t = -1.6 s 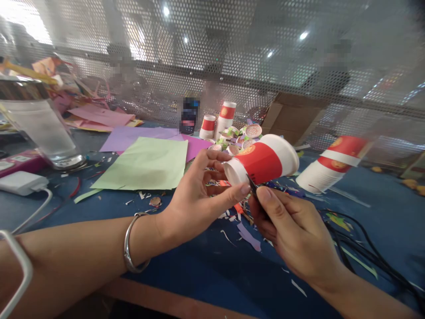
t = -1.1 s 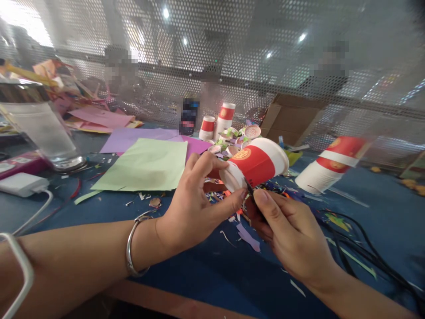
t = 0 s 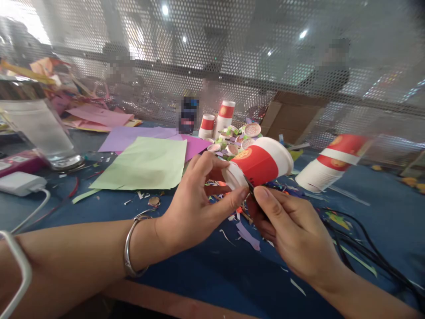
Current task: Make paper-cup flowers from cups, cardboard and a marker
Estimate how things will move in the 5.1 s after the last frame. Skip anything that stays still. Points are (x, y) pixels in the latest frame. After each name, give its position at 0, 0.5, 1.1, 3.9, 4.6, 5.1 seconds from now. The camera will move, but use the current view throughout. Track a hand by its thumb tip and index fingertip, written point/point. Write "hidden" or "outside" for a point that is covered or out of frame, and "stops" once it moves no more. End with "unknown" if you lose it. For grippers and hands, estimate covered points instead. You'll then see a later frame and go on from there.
red and white paper cup: (259, 164) (258, 164) (259, 165) (378, 115) (368, 126) (367, 126)
left hand: (248, 193)/(233, 176) (246, 194)/(234, 176) (247, 197)/(239, 180) (245, 182)/(227, 170) (247, 180)/(227, 171) (250, 188)/(239, 169)
right hand: (256, 189)/(260, 223) (256, 187)/(259, 221) (256, 188)/(258, 221) (387, 128)/(412, 135) (369, 131)/(359, 131) (366, 133)/(357, 133)

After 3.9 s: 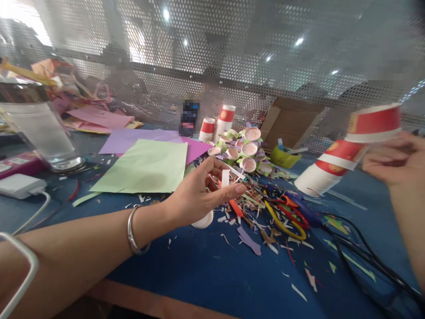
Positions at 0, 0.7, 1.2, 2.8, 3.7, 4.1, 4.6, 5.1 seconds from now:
red and white paper cup: (374, 123) (365, 133) (363, 133) hidden hidden hidden hidden hidden
small dark thread snips: hidden hidden hidden hidden (266, 194) (270, 200) (272, 201) (269, 192)
white round cup base: (226, 178) (225, 178) (229, 182) (233, 183) (247, 207) (251, 214) (250, 214) (248, 210)
left hand: (247, 187)/(229, 174) (249, 186)/(229, 175) (252, 193)/(241, 174) (253, 201)/(245, 176) (252, 188)/(257, 203) (252, 192)/(257, 217) (251, 192)/(257, 214) (254, 187)/(259, 210)
right hand: (382, 135)/(406, 143) (366, 137)/(356, 137) (362, 139)/(354, 140) (405, 130)/(369, 156) (256, 198)/(260, 204) (261, 204)/(267, 213) (263, 206)/(277, 221) (271, 196)/(274, 213)

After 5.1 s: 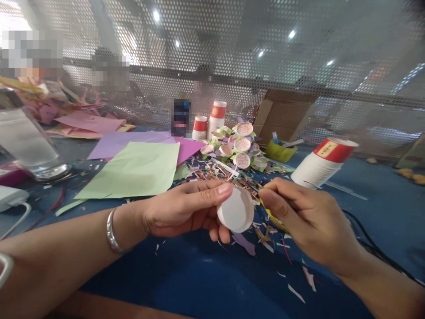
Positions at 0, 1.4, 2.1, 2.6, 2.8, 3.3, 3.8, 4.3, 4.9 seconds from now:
small dark thread snips: (258, 188) (248, 189) (247, 206) (249, 201) (247, 198) (245, 195) (248, 197) stops
white round cup base: (236, 209) (224, 233) (224, 233) (225, 233) (226, 236) (221, 205) (189, 213) (190, 218) (223, 197)
white round cup base: (191, 220) (191, 220) (191, 220) (191, 220) (191, 220) (191, 220) (191, 220) (190, 223) (224, 199)
left hand: (236, 184)/(246, 209) (208, 198)/(224, 198) (189, 205)/(191, 206) (230, 253)/(229, 221) (230, 255)/(227, 219) (218, 203)/(220, 195) (187, 204)/(192, 211) (186, 206)/(190, 216) (208, 192)/(215, 190)
right hand: (259, 192)/(264, 211) (244, 192)/(243, 197) (232, 210)/(243, 214) (232, 205)/(237, 203) (234, 202)/(237, 199) (236, 201)/(238, 198) (237, 203)/(238, 197) (236, 205)/(238, 199) (228, 215)/(231, 197)

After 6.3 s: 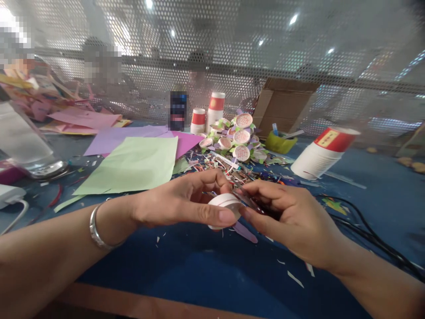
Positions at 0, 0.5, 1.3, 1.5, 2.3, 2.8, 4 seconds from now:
small dark thread snips: (249, 201) (249, 187) (239, 196) (240, 197) (239, 204) (236, 207) (241, 201)
white round cup base: (224, 213) (219, 196) (218, 184) (217, 181) (221, 184) (223, 188) (222, 190)
white round cup base: (225, 205) (217, 192) (214, 181) (213, 179) (216, 182) (218, 186) (217, 188)
left hand: (239, 219)/(239, 200) (225, 219)/(231, 183) (212, 198)/(233, 175) (222, 199)/(230, 172) (226, 202)/(228, 173) (218, 207)/(234, 180) (214, 209)/(236, 184)
right hand: (238, 211)/(229, 204) (240, 202)/(233, 186) (237, 197)/(232, 208) (239, 199)/(238, 213) (236, 205)/(243, 225) (236, 212)/(241, 231) (246, 209)/(245, 233)

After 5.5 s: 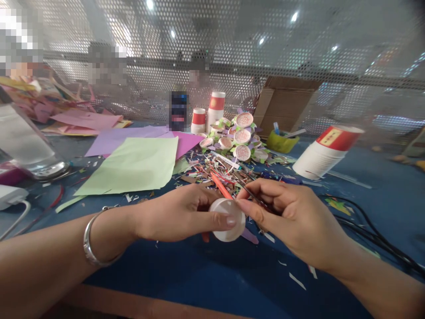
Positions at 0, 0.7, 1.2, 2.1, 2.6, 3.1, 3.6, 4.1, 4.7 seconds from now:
small dark thread snips: (251, 195) (249, 185) (251, 193) (247, 200) (241, 204) (243, 206) (239, 217) (250, 204) (246, 207)
white round cup base: (227, 221) (214, 197) (213, 203) (205, 190) (207, 195) (208, 198) (200, 210) (210, 207) (215, 214)
white round cup base: (228, 218) (216, 194) (215, 201) (205, 187) (206, 192) (207, 194) (200, 206) (211, 206) (216, 213)
left hand: (244, 222)/(231, 235) (229, 203)/(227, 209) (230, 201)/(225, 208) (206, 195)/(213, 195) (207, 197)/(209, 198) (209, 201)/(210, 201) (213, 217)/(209, 217) (233, 202)/(222, 211) (244, 211)/(226, 217)
right hand: (231, 206)/(239, 210) (240, 196)/(244, 204) (235, 200)/(241, 205) (231, 205)/(243, 219) (229, 208)/(240, 225) (232, 209)/(242, 226) (229, 222)/(243, 242) (236, 208)/(254, 227) (234, 214)/(245, 226)

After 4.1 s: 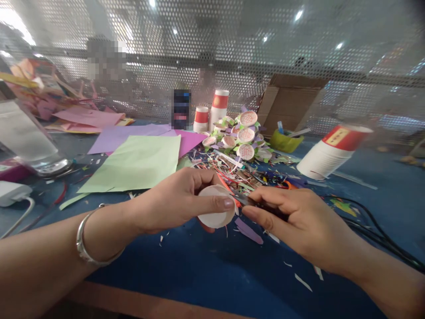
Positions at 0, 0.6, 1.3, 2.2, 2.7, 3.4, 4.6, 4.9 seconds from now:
white round cup base: (216, 206) (221, 214) (227, 220) (227, 220) (227, 221) (230, 222) (226, 224) (225, 222)
white round cup base: (216, 205) (222, 212) (228, 218) (228, 218) (228, 220) (230, 221) (227, 222) (226, 220)
left hand: (240, 202)/(228, 210) (251, 210)/(231, 216) (259, 209)/(237, 217) (263, 217)/(241, 221) (265, 217)/(240, 218) (260, 224)/(238, 225) (256, 234)/(242, 230) (249, 231)/(239, 227)
right hand: (242, 208)/(260, 227) (240, 213)/(250, 226) (247, 216)/(252, 221) (247, 216)/(250, 220) (244, 216)/(250, 224) (247, 219)/(255, 230) (245, 214)/(249, 229) (245, 216)/(248, 220)

